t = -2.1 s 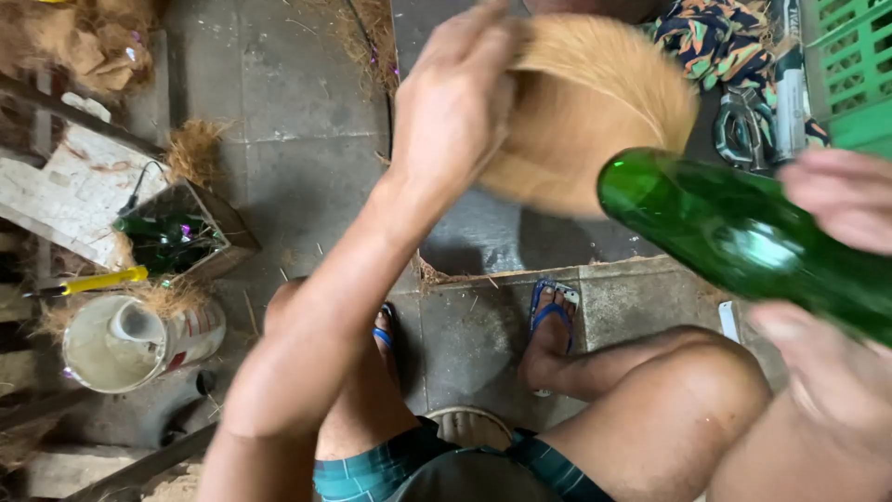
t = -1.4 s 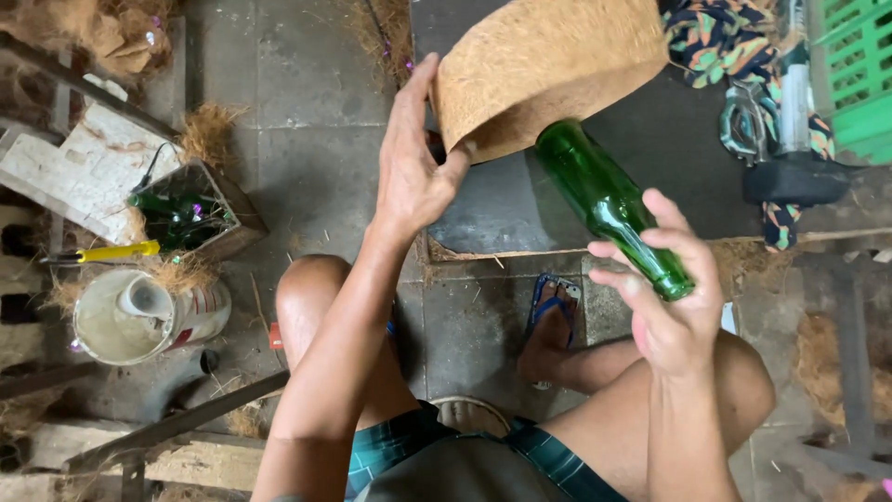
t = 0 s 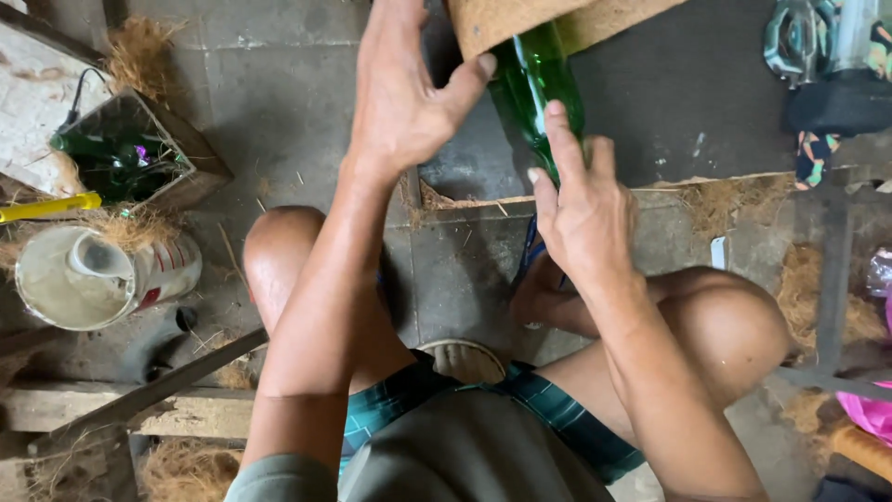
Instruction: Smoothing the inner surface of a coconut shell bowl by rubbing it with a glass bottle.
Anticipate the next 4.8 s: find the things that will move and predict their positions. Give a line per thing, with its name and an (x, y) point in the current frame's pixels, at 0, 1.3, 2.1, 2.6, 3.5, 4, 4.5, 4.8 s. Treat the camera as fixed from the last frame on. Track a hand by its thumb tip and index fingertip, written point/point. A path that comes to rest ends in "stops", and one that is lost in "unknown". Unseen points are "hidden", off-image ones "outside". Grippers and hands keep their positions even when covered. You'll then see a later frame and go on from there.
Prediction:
tan coconut fiber bowl: (557, 14) (484, 30) (520, 8) (558, 23) (482, 47) (448, 50) (490, 31) (566, 42)
green glass bottle: (537, 91) (479, 94) (582, 94) (576, 104) (511, 107) (487, 107) (561, 123) (602, 121)
left hand: (481, 54)/outside (393, 91)/outside (455, 83)/outside (490, 102)/outside (407, 110)/outside (351, 115)/outside (411, 107)/(350, 6) (485, 92)/outside
right hand: (536, 174)/(559, 108) (490, 174)/(529, 112) (580, 189)/(648, 129) (578, 176)/(625, 121) (512, 199)/(525, 139) (500, 203)/(502, 132) (561, 203)/(624, 138) (607, 190)/(659, 137)

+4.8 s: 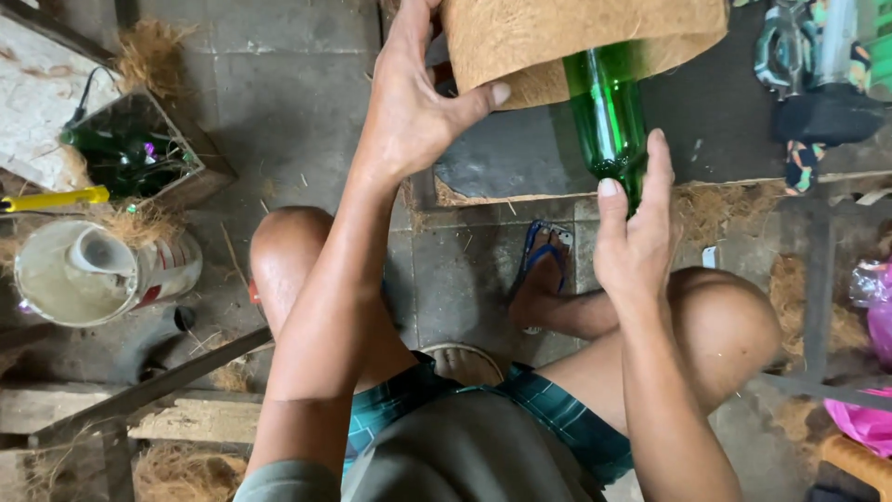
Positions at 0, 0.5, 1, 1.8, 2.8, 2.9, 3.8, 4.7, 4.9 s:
tan coconut fiber bowl: (583, 39) (571, 46) (556, 49) (523, 49) (592, 49) (596, 50) (553, 66) (583, 60) (595, 68)
green glass bottle: (609, 119) (560, 123) (531, 126) (501, 122) (593, 123) (584, 124) (534, 134) (595, 127) (587, 133)
left hand: (504, 85)/outside (491, 98)/outside (471, 107)/(445, 8) (418, 108)/outside (517, 107)/(508, 8) (518, 108)/(509, 9) (499, 121)/(459, 6) (519, 125)/(482, 22) (503, 129)/(460, 33)
right hand: (614, 182)/(662, 134) (555, 206)/(557, 140) (523, 202)/(541, 137) (500, 189)/(528, 130) (597, 182)/(640, 130) (592, 179)/(630, 130) (546, 200)/(581, 142) (593, 195)/(634, 142) (586, 194)/(614, 140)

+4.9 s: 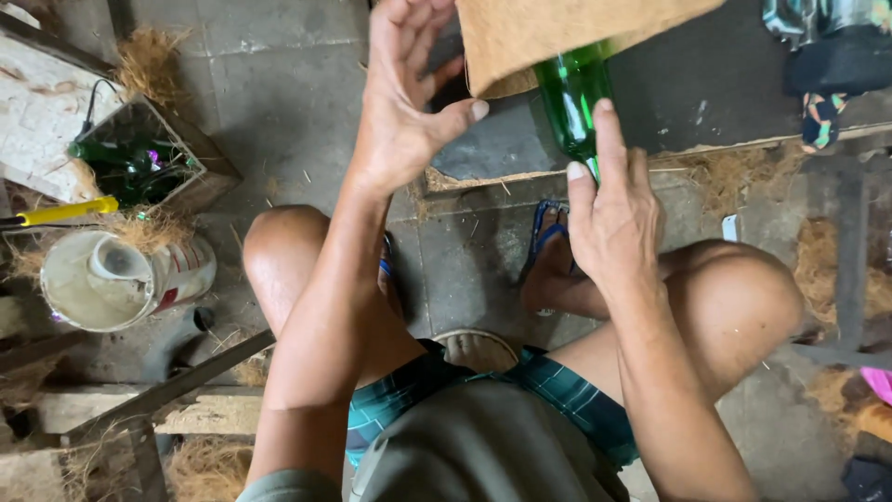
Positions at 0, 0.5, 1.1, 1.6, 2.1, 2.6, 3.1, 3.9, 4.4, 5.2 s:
tan coconut fiber bowl: (574, 28) (492, 44) (462, 47) (447, 51) (526, 28) (549, 39) (530, 55) (483, 50) (528, 31) (597, 56)
green glass bottle: (577, 100) (553, 101) (510, 98) (480, 106) (576, 98) (567, 105) (534, 126) (485, 139) (676, 174) outside
left hand: (484, 103)/(428, 3) (436, 93)/outside (389, 114)/(324, 5) (385, 127)/(321, 12) (459, 102)/outside (485, 113)/(449, 9) (456, 129)/(421, 23) (438, 138)/(396, 10) (430, 117)/outside (555, 173)/(469, 60)
right hand: (580, 166)/(606, 106) (560, 162)/(596, 104) (521, 179)/(554, 109) (489, 189)/(515, 120) (575, 177)/(636, 114) (566, 176)/(607, 105) (533, 185)/(562, 109) (510, 220)/(496, 150) (668, 256)/(683, 203) outside

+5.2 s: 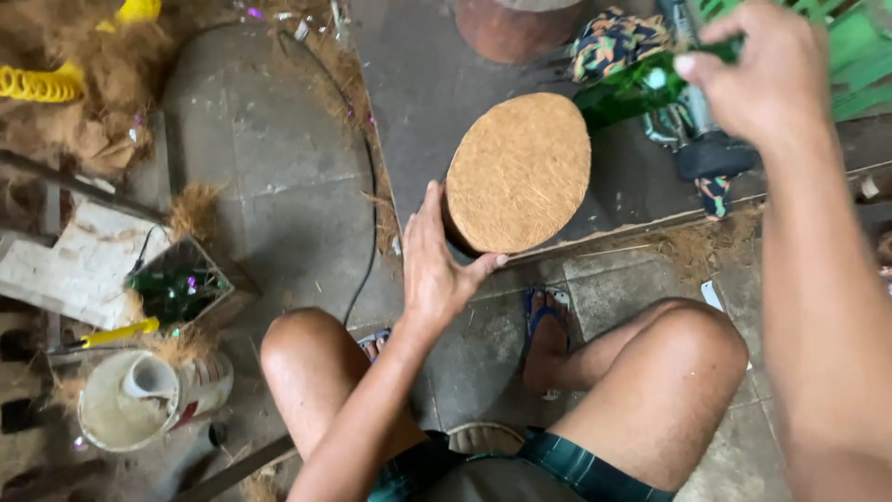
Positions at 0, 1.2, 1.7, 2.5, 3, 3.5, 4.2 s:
tan coconut fiber bowl: (517, 174) (542, 176) (514, 145) (501, 161) (469, 157) (481, 179) (481, 170)
green glass bottle: (648, 84) (630, 60) stops
left hand: (505, 255)/(431, 186) (513, 265)/(479, 171) (499, 205)/(455, 147) (468, 222)/(426, 132) (368, 172)/(347, 125) (426, 218)/(373, 155) (435, 221)/(411, 162)
right hand: (676, 62)/(702, 41) (635, 171)/(607, 151) (565, 171)/(568, 138) (558, 229)/(573, 123) (527, 203)/(522, 210) (508, 235)/(492, 227) outside

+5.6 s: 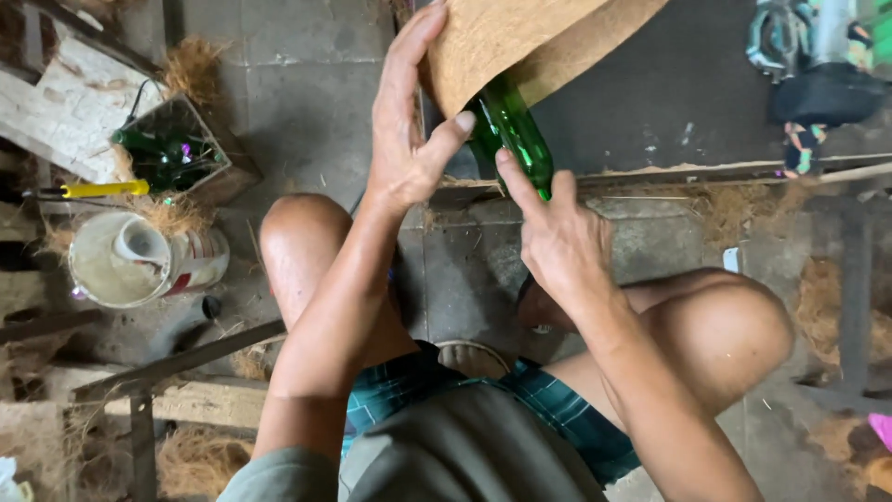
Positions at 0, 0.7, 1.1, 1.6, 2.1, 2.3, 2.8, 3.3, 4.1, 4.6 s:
tan coconut fiber bowl: (530, 45) (509, 28) (497, 43) (487, 61) outside outside (609, 18) (586, 41) (522, 80) (511, 66)
green glass bottle: (510, 137) (541, 143) (688, 116) (655, 91) outside outside (687, 127) (550, 133) (517, 146) (550, 138)
left hand: (467, 114)/(439, 21) (442, 111)/(389, 26) (421, 109)/(395, 72) (408, 97)/(387, 76) (474, 75)/outside (477, 93)/outside (496, 104)/outside (508, 106)/outside (464, 138)/(417, 30) (480, 134)/(421, 49)
right hand: (533, 212)/(508, 153) (551, 230)/(596, 147) (658, 201)/(678, 165) (633, 157)/(647, 130) (586, 59)/outside (589, 52)/outside (646, 219)/(728, 175) (551, 191)/(597, 133) (520, 199)/(540, 144) (555, 198)/(592, 146)

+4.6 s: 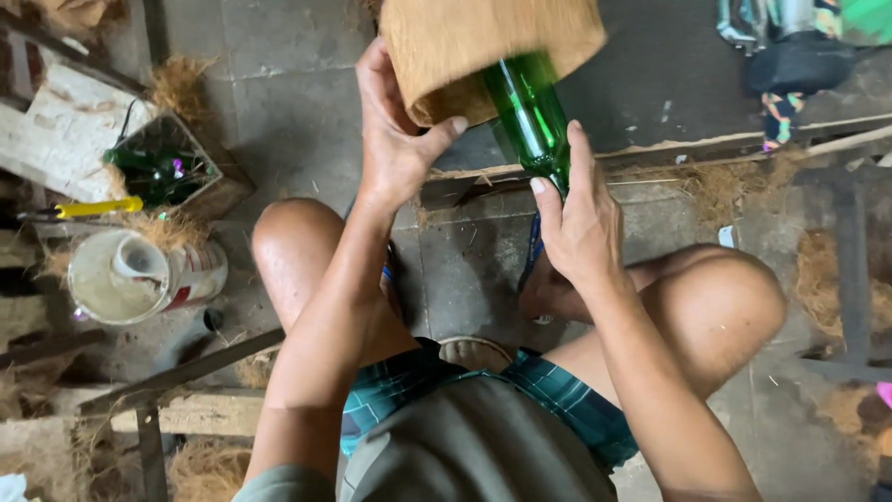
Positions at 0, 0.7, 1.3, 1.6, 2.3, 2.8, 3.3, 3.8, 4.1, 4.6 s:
tan coconut fiber bowl: (488, 53) (428, 81) (459, 58) (486, 42) (486, 42) (486, 42) (499, 38) (496, 35) (494, 33) (499, 42)
green glass bottle: (532, 123) (470, 151) (747, 29) outside outside (697, 25) (649, 14) outside outside (617, 18)
left hand: (461, 121)/(396, 41) (391, 148)/(322, 71) (346, 54)/(359, 54) (373, 16)/(343, 11) (537, 161)/(398, 85) (442, 130)/(395, 50) (478, 122)/(483, 123) (512, 124)/(497, 126) (516, 135)/(492, 119) (435, 77)/(401, 41)
right hand: (541, 181)/(574, 127) (516, 222)/(464, 179) (669, 144)/(677, 108) (624, 86)/(625, 66) (673, 77)/(696, 59) (736, 68)/(759, 41) (655, 83)/(705, 42) (560, 104)/(546, 87) (546, 102)/(542, 71) (610, 88)/outside

